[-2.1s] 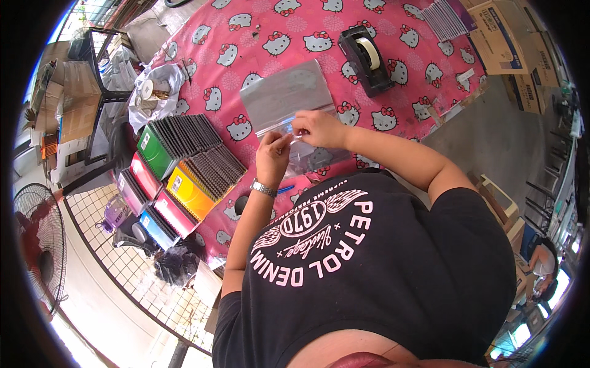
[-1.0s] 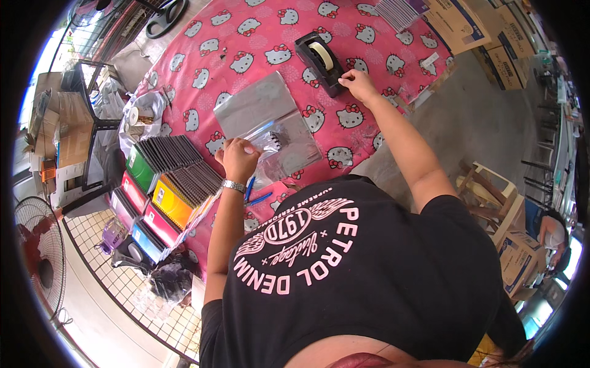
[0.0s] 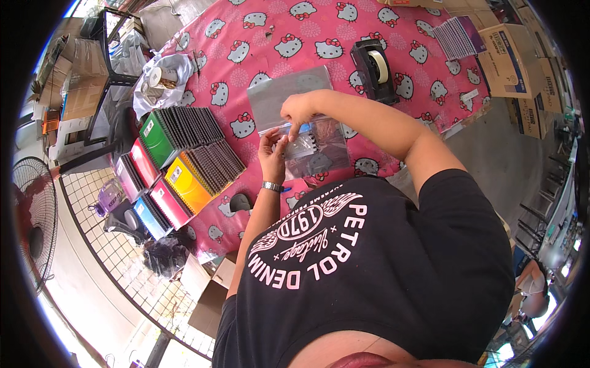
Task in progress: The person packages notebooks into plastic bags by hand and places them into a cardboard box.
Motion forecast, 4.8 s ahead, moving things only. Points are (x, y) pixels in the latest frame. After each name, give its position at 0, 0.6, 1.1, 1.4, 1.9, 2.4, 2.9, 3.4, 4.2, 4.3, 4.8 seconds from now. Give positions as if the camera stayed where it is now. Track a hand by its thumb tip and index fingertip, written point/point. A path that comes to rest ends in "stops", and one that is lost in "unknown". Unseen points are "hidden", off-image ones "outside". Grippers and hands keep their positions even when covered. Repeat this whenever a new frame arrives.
plastic-wrapped notebook pack: (301, 143) (303, 126) (479, 29) (465, 28) (477, 33) stops
bundle of assorted spiral notebooks: hidden hidden hidden hidden (122, 192) (134, 166) (118, 184) (177, 214) (197, 222) (206, 231) (220, 225)
left hand: (285, 137)/(279, 129) (289, 122)/(287, 116) (301, 136)/(297, 130) (286, 151)/(284, 146) (111, 210)/(112, 204) (138, 168)/(126, 170) (117, 189)/(111, 182) (172, 221)/(169, 215) (197, 232)/(196, 221) (205, 242)/(203, 231) (215, 239)/(208, 230)
right hand: (294, 142)/(294, 123) (308, 144)/(309, 115) (479, 20)/(480, 16) (473, 23)/(470, 20) (200, 104)/(193, 97) (139, 135)/(138, 125) (154, 125)/(160, 93) (157, 113)/(165, 93) (183, 173)/(187, 133) (195, 172)/(203, 151) (193, 182)/(183, 155)

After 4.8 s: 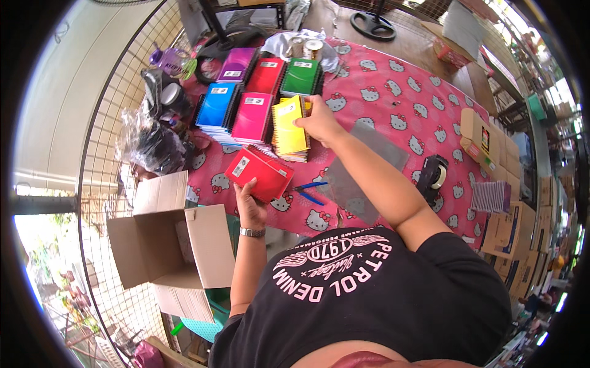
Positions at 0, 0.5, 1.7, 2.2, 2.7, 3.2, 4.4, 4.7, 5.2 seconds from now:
bundle of assorted spiral notebooks: (259, 174) (250, 183) (309, 190) (375, 191) (373, 181) (370, 183) (361, 159) (360, 158) (368, 166)
left hand: (250, 177)/(244, 168) (239, 183)/(234, 173) (289, 169)/(304, 167) (359, 198)/(371, 173) (362, 193)/(368, 169) (357, 195)/(367, 175) (346, 134)/(342, 136) (345, 136)/(344, 141) (348, 148)/(348, 150)
right hand: (291, 125)/(302, 104) (259, 111)/(278, 91) (314, 153)/(300, 150) (369, 199)/(389, 178) (366, 190)/(387, 175) (364, 191)/(384, 173) (379, 159)/(374, 167) (377, 155)/(368, 166) (382, 166)/(373, 170)

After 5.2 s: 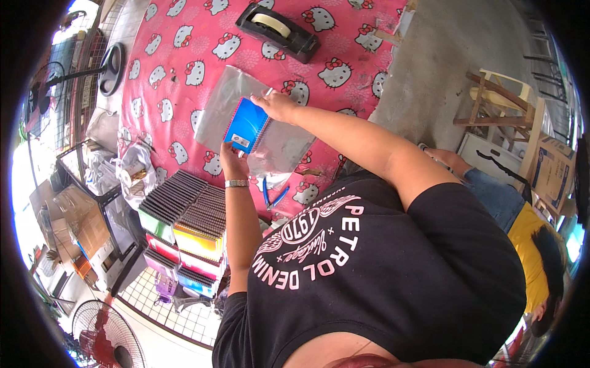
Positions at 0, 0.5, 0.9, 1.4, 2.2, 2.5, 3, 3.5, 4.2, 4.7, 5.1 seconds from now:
blue-handled pliers: (272, 195) (272, 195) (272, 195) (271, 196) (245, 207) (245, 207) (264, 192) (274, 178) (281, 181) stops
left hand: (228, 141)/(232, 137) (232, 143)/(234, 139) (236, 154)/(231, 150) (272, 193)/(266, 190) (261, 174)/(249, 170) (237, 162)/(234, 162) (267, 190)/(261, 188) (274, 177)/(267, 177) (290, 154)/(275, 140) (291, 136)/(265, 123) (293, 137)/(265, 125)
right hand: (250, 101)/(258, 104) (258, 99)/(268, 109) (278, 120)/(286, 113) (283, 172)/(281, 166) (269, 171)/(263, 167) (266, 113)/(258, 108) (283, 171)/(277, 168) (250, 78)/(243, 68) (259, 124)/(257, 125) (225, 126)/(237, 115) (229, 126)/(239, 119)

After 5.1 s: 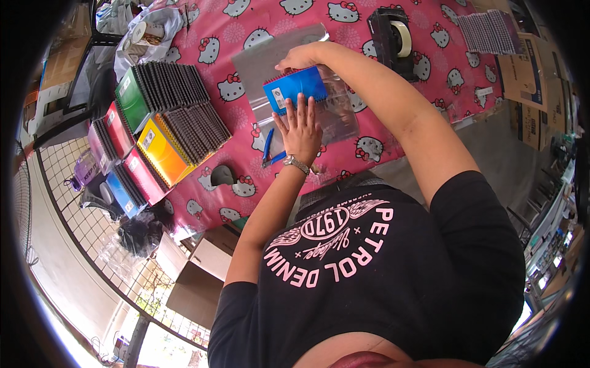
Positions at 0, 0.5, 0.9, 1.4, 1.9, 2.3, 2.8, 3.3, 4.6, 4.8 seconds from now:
left hand: (319, 126)/(310, 98) (318, 129)/(312, 99) (310, 118)/(308, 97) (282, 84)/(286, 74) (246, 99)/(247, 83) (288, 96)/(285, 79) (286, 88)/(286, 83) (285, 92)/(283, 91) (297, 109)/(295, 91) (297, 117)/(298, 95)
right hand: (277, 70)/(286, 72) (283, 49)/(280, 44) (288, 55)/(287, 54) (298, 95)/(298, 94) (293, 94)/(289, 94) (297, 85)/(291, 80) (299, 128)/(302, 110) (280, 130)/(283, 97) (305, 94)/(311, 85) (314, 92)/(318, 77)

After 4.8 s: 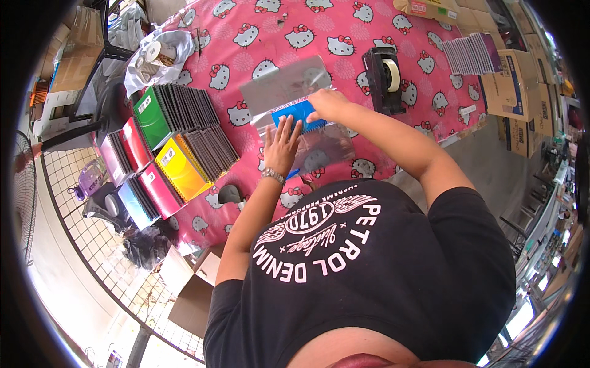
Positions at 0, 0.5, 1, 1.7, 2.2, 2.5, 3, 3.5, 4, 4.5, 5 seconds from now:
bundle of assorted spiral notebooks: (299, 115) (302, 127) (302, 139) (303, 142) (300, 133) (298, 135) (302, 136) (297, 139) stops
clear plastic wrapping sheet: (299, 116) (304, 131) (302, 139) (302, 142) (300, 129) (297, 125) (300, 134) (296, 138) (301, 139) (301, 134) (298, 139)
left hand: (298, 141)/(299, 121) (284, 145)/(292, 126) (289, 142)/(292, 127) (288, 157)/(297, 143) (293, 146)/(286, 142) (291, 144)/(287, 127) (293, 140)/(289, 124) (278, 151)/(275, 152) (297, 154)/(286, 127) (259, 137)/(262, 125) (290, 135)/(289, 128)
right hand: (313, 119)/(317, 105) (308, 109)/(317, 117) (316, 138)/(308, 126) (312, 157)/(312, 148) (353, 103)/(353, 103) (395, 105)/(393, 108) (296, 138)/(305, 121) (289, 151)/(277, 132) (310, 158)/(309, 116) (333, 130)/(327, 115) (306, 139)/(299, 123)

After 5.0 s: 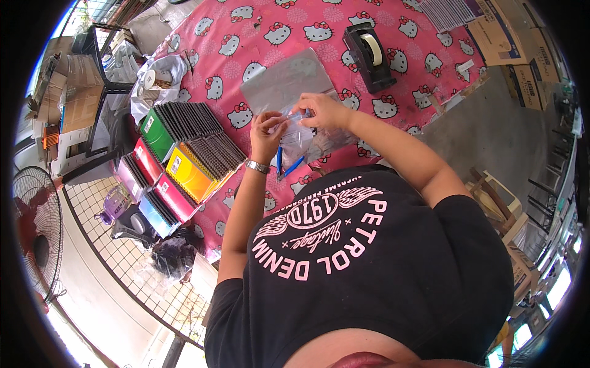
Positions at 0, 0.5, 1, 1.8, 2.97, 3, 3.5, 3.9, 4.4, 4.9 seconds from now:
bundle of assorted spiral notebooks: (296, 129) (294, 131) (295, 128) (297, 120) (297, 124) (298, 123) (297, 125) (299, 123) outside (474, 1)
clear plastic wrapping sheet: (295, 127) (293, 129) (295, 130) (295, 121) (297, 124) (298, 123) (297, 126) (298, 124) outside (474, 1)
left hand: (287, 125)/(285, 118) (283, 129)/(285, 119) (283, 139)/(288, 120) (290, 134)/(282, 130) (286, 125)/(282, 118) (286, 125)/(282, 117) (284, 134)/(294, 119) (300, 149)/(295, 115) (298, 126)/(293, 112) (282, 145)/(279, 135)
right hand: (302, 125)/(293, 112) (296, 120)/(288, 111) (303, 126)/(297, 118) (308, 107)/(312, 105) (291, 120)/(301, 105) (293, 120)/(305, 107) (319, 144)/(305, 114) (301, 142)/(293, 115) outside (481, 1)/outside

